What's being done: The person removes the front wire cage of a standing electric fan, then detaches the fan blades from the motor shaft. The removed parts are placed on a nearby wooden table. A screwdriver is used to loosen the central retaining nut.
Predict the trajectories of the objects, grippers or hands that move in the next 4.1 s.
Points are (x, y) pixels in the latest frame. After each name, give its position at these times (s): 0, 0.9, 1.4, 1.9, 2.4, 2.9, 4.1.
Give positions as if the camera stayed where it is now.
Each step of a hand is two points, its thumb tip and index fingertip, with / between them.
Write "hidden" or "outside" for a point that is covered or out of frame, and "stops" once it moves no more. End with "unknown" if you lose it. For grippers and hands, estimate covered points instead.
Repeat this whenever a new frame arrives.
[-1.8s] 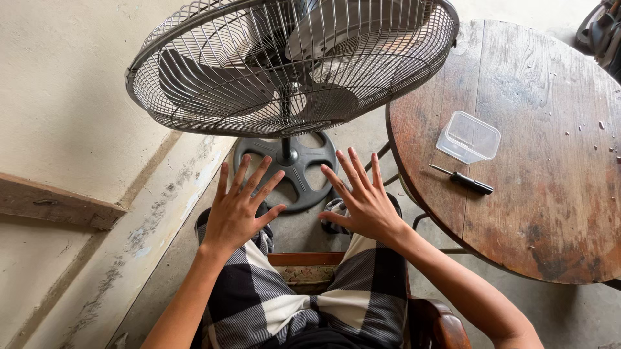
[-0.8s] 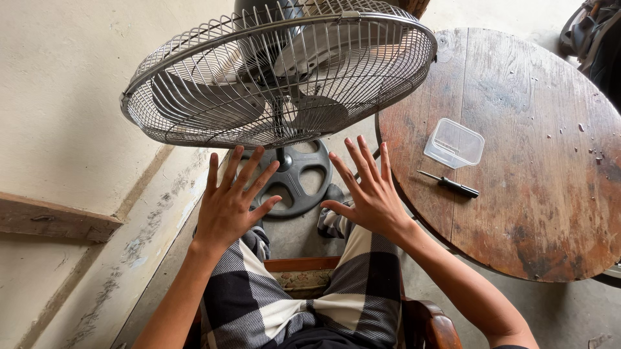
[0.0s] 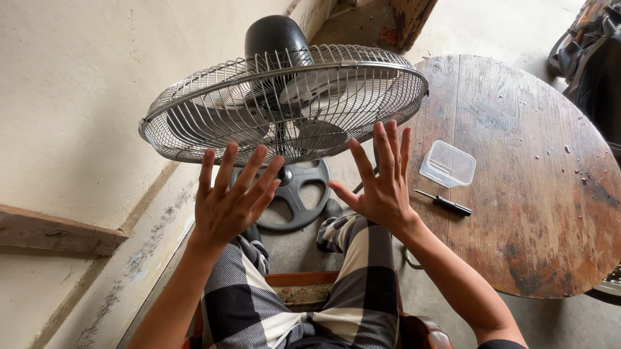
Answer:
standing fan with wire cage: (283, 107) (283, 107) (276, 105) (272, 105) (270, 104) (275, 106) (248, 104)
left hand: (278, 182)/(281, 161) (273, 126)/(266, 89) (250, 126)/(241, 88) (255, 123)/(229, 77) (250, 127)/(222, 79) (263, 121)/(281, 89) (278, 123)/(279, 84)
right hand: (327, 183)/(352, 142) (324, 138)/(352, 82) (338, 125)/(372, 68) (324, 117)/(350, 57) (338, 119)/(362, 67) (353, 128)/(384, 75) (326, 159)/(361, 110)

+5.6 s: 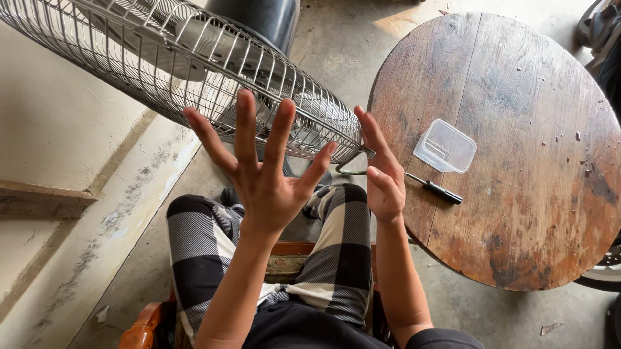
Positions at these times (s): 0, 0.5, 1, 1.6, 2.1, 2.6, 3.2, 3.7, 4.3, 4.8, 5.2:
standing fan with wire cage: (209, 73) (215, 71) (213, 70) (210, 70) (211, 74) (210, 77) (208, 81) (202, 81) (193, 70) (201, 75) (221, 81)
left hand: (330, 145)/(288, 113) (326, 151)/(289, 112) (326, 151)/(288, 113) (312, 160)/(280, 133) (306, 161)/(274, 134) (299, 165)/(272, 139) (287, 165)/(270, 138) (250, 154)/(232, 130) (177, 119)/(67, 24) (142, 116)/(13, 20) (155, 128)/(36, 52)
right hand: (368, 173)/(368, 115) (360, 155)/(362, 127) (357, 154)/(359, 126) (355, 143)/(345, 94) (339, 126)/(314, 77) (354, 143)/(334, 101) (319, 174)/(350, 119) (293, 169)/(341, 116) (311, 157)/(348, 120) (347, 139)/(385, 101) (363, 126)/(397, 96)

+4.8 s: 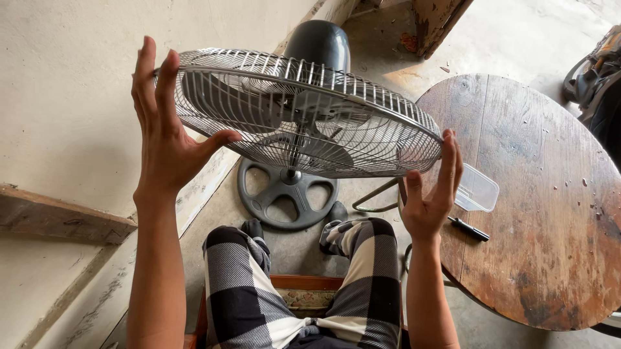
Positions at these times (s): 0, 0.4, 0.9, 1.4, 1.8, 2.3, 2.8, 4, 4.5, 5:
standing fan with wire cage: (303, 112) (316, 118) (329, 119) (346, 119) (358, 118) (368, 119) (373, 115) (390, 111) (390, 114) (385, 115)
left hand: (243, 143)/(173, 65) (249, 153)/(178, 89) (276, 163)/(211, 104) (276, 175)/(232, 133) (264, 179)/(247, 151) (279, 188)/(274, 166) (306, 197)/(303, 175) (327, 195)/(330, 181) (316, 196)/(317, 173) (307, 205)/(293, 167)
right hand: (411, 169)/(447, 139) (425, 159)/(455, 136) (399, 152)/(460, 136) (370, 156)/(432, 135) (360, 161)/(421, 138) (350, 174)/(408, 149) (337, 188)/(403, 157) (361, 178)/(424, 147) (355, 183)/(412, 156) (324, 199)/(368, 177)

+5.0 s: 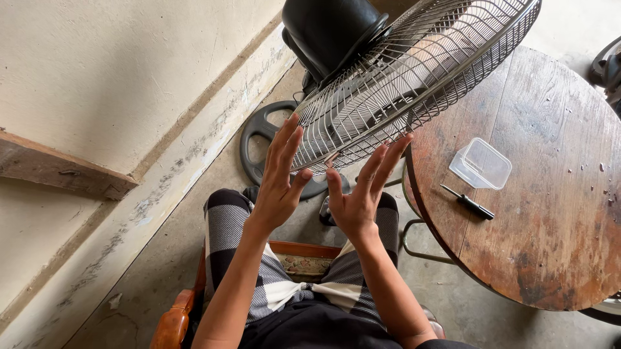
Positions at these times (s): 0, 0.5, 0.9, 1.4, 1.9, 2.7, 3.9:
standing fan with wire cage: (406, 80) (404, 81) (404, 80) (401, 88) (401, 86) (403, 81) (358, 86)
left hand: (312, 174)/(300, 132) (286, 172)/(288, 139) (275, 168)/(275, 142) (278, 169)/(275, 147) (278, 167)/(275, 143) (318, 162)/(317, 113) (247, 148)/(242, 120)
right hand: (330, 170)/(380, 148) (334, 171)/(383, 150) (322, 179)/(381, 155) (319, 181)/(372, 159) (336, 183)/(389, 161) (340, 158)/(405, 127) (314, 158)/(343, 124)

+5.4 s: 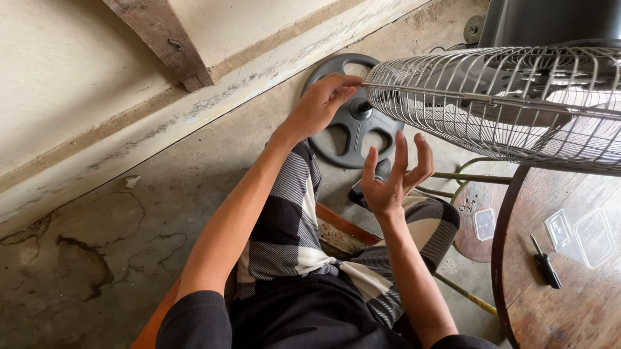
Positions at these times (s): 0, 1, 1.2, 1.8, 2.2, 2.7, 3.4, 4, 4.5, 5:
standing fan with wire cage: (514, 102) (500, 110) (504, 106) (500, 111) (502, 108) (511, 110) (592, 101) (589, 103) (581, 101) (598, 111)
left hand: (356, 90)/(363, 80) (364, 82)/(366, 84) (365, 78)/(365, 83) (363, 73)/(361, 77) (362, 72)/(363, 74) (357, 73)/(360, 74) (424, 109)/(439, 69) (417, 69)/(426, 52) (529, 102)/(557, 34) (511, 64)/(570, 29)
right hand: (375, 149)/(401, 134) (391, 119)/(373, 106) (390, 119)/(374, 107) (383, 117)/(367, 110) (388, 115)/(369, 104) (392, 120)/(375, 120) (452, 161)/(483, 151) (483, 137)/(544, 118) (499, 134)/(560, 102) (561, 143)/outside

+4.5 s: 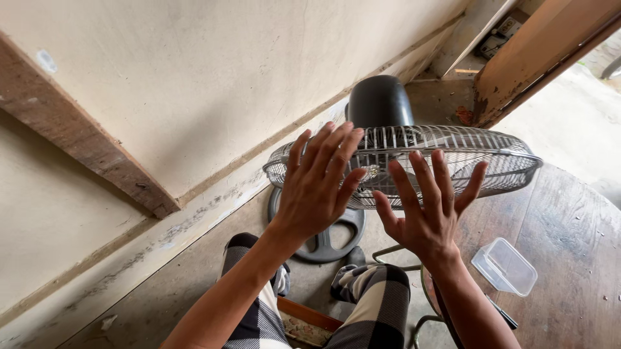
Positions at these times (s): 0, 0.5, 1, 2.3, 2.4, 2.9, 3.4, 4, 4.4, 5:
standing fan with wire cage: (398, 163) (405, 167) (403, 161) (373, 153) (373, 154) (361, 149) (352, 145) (357, 152) stops
left hand: (360, 172)/(355, 134) (335, 155)/(355, 132) (416, 173)/(407, 125) (425, 174)/(426, 130) (423, 173)/(423, 131) (388, 151)/(409, 131) (416, 185)/(424, 148) (388, 168)/(407, 148) (408, 187)/(409, 148) (427, 219)/(436, 182)
right hand: (374, 192)/(392, 165) (409, 189)/(435, 159) (423, 186)/(455, 151) (418, 193)/(462, 155) (417, 194)/(461, 155) (403, 199)/(447, 162) (403, 201)/(438, 164) (391, 217)/(426, 176) (396, 225)/(430, 182) (401, 230)/(436, 188)

